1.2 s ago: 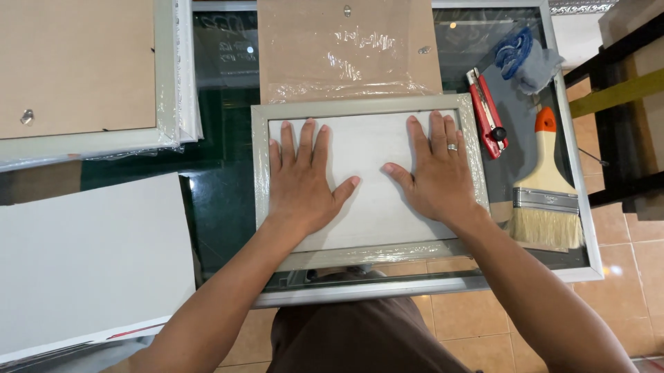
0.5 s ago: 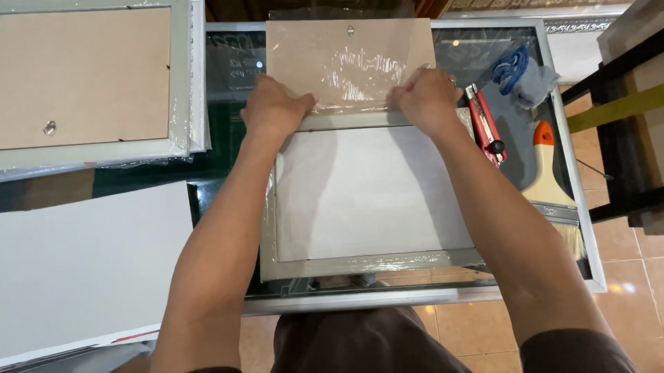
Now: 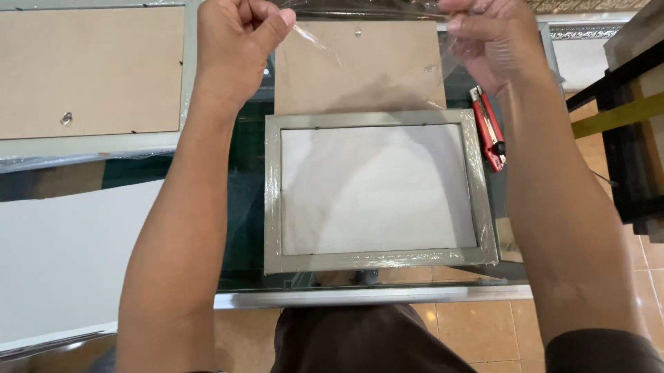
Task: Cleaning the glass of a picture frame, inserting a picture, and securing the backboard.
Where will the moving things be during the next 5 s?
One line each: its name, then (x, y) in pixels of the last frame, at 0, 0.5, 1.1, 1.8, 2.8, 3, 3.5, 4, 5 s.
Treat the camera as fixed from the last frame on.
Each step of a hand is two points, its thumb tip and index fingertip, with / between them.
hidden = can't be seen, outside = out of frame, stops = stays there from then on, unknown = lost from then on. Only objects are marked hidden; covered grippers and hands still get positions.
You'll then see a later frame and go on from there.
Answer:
clear plastic sheet: (363, 31) (380, 12) (358, 38) (342, 51) (371, 182) (373, 183) (373, 183) (377, 180) (368, 182)
left hand: (288, 17)/(281, 20) (285, 14)/(286, 13) (269, 13)/(268, 15) (272, 39)/(268, 40) (294, 232)/(297, 226) (329, 257)/(328, 226) (356, 265)/(371, 234) (400, 262)/(400, 223) (399, 265)/(395, 227)
right hand: (450, 26)/(449, 3) (499, 17)/(488, 12) (454, 24)/(465, 37) (405, 60)/(401, 52) (473, 207)/(464, 200) (465, 225)/(456, 210) (426, 263)/(416, 235) (421, 253)/(416, 226) unknown

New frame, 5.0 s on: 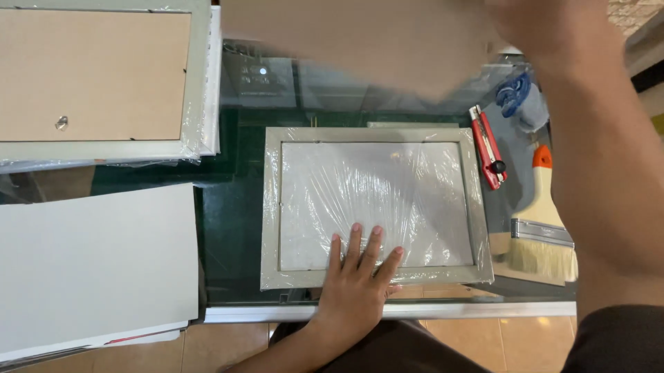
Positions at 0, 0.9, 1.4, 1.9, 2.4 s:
left hand: (401, 289)/(398, 249) (399, 284)/(391, 257) (328, 251)/(307, 209) (322, 245)/(299, 208) (317, 146)/(319, 137)

